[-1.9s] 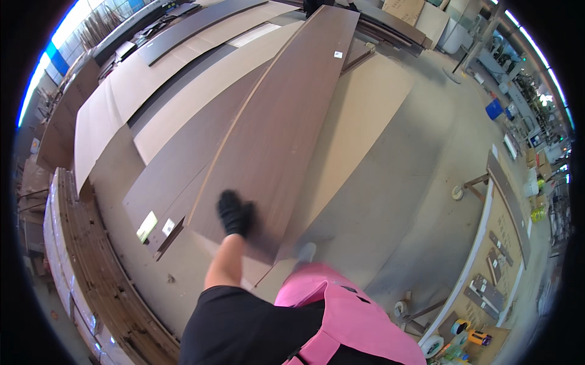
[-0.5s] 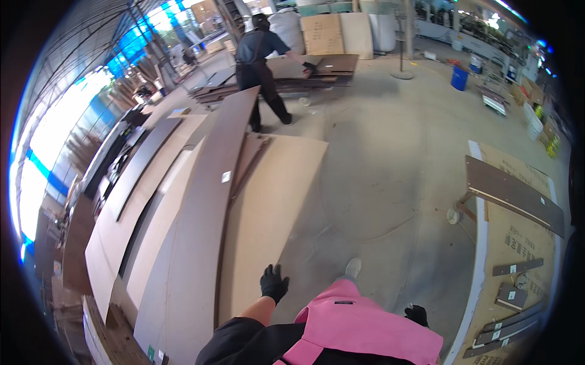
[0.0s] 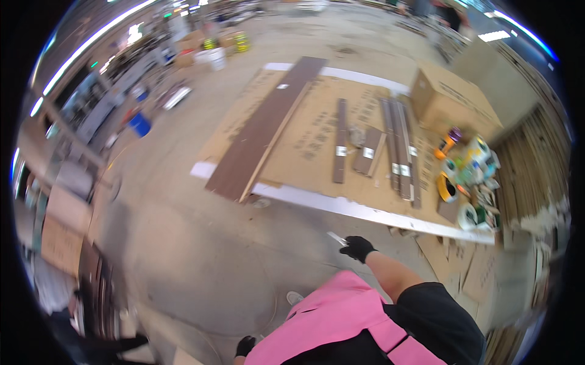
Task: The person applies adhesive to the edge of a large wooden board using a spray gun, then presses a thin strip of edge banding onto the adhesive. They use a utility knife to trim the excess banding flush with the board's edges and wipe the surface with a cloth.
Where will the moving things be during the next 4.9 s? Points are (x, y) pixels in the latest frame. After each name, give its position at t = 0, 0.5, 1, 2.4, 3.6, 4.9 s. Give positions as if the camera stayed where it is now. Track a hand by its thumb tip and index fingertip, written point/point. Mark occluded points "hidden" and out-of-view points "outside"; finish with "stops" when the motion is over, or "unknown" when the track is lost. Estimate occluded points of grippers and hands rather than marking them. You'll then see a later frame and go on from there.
small silver utility knife: (338, 239) (375, 195) (386, 189) hidden hidden hidden
left hand: (255, 341)/(255, 340) (253, 284)/(252, 279) (286, 304)/(276, 303) (325, 340)/(332, 341) (132, 340)/(134, 341) outside
right hand: (341, 253)/(348, 249) (367, 208)/(373, 203) (362, 205)/(358, 189) (223, 256)/(225, 256) (127, 282)/(129, 281) (101, 331)/(101, 329)

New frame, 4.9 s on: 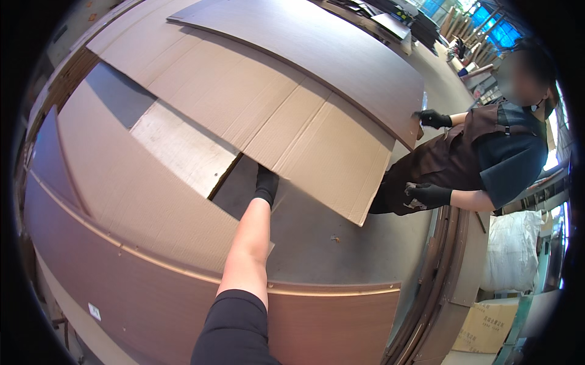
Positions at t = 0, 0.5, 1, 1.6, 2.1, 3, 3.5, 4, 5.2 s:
orange air spray gun with hose: hidden hidden (421, 306) (449, 338) outside outside outside hidden (25, 226)
left hand: (266, 156)/(267, 155) (345, 211)/(355, 213) (449, 304)/(453, 302) outside outside outside outside outside (40, 255)/(40, 250)
right hand: outside outside/(409, 363) (438, 337)/(433, 332) (450, 327)/(437, 325) outside outside outside unknown

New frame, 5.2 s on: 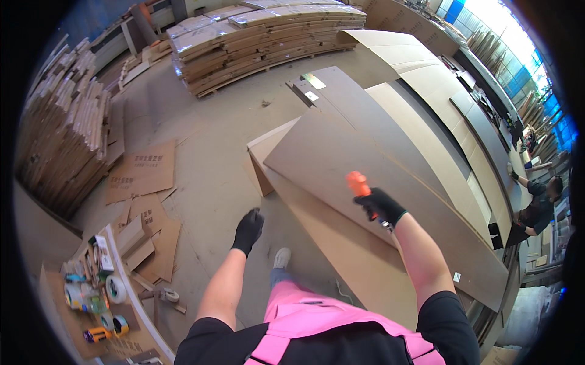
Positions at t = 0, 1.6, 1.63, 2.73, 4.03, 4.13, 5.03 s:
orange air spray gun with hose: (359, 185) (405, 248) (407, 247) (404, 236) (409, 231) (412, 231) (390, 247)
left hand: (262, 220)/(258, 211) (355, 207)/(360, 190) (357, 202)/(363, 185) (356, 154)/(354, 154) (373, 153)/(371, 155) (372, 165)/(377, 158) (344, 236)/(358, 225)
right hand: (358, 197)/(364, 201) (408, 259)/(406, 260) (406, 260)/(403, 262) (402, 244)/(400, 245) (403, 237)/(404, 238) (405, 236)/(407, 237) (401, 257)/(399, 260)

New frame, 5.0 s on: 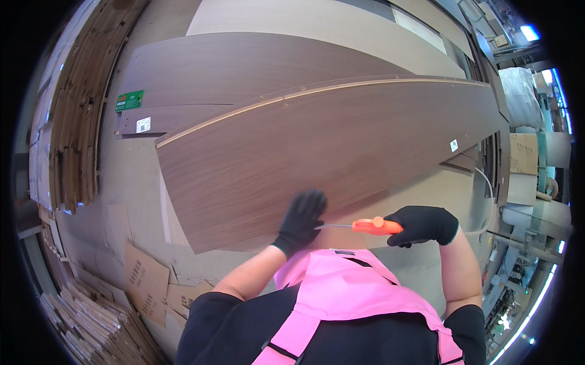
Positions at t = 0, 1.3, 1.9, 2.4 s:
orange air spray gun with hose: (377, 226) (418, 247) (433, 329) (465, 318)
left hand: (320, 223)/(323, 201) (230, 264)/(209, 252) (390, 226)/(404, 213) (454, 266)/(470, 253)
right hand: (396, 238)/(395, 232) (422, 259)/(420, 250) (440, 317)/(441, 313) (468, 312)/(468, 308)

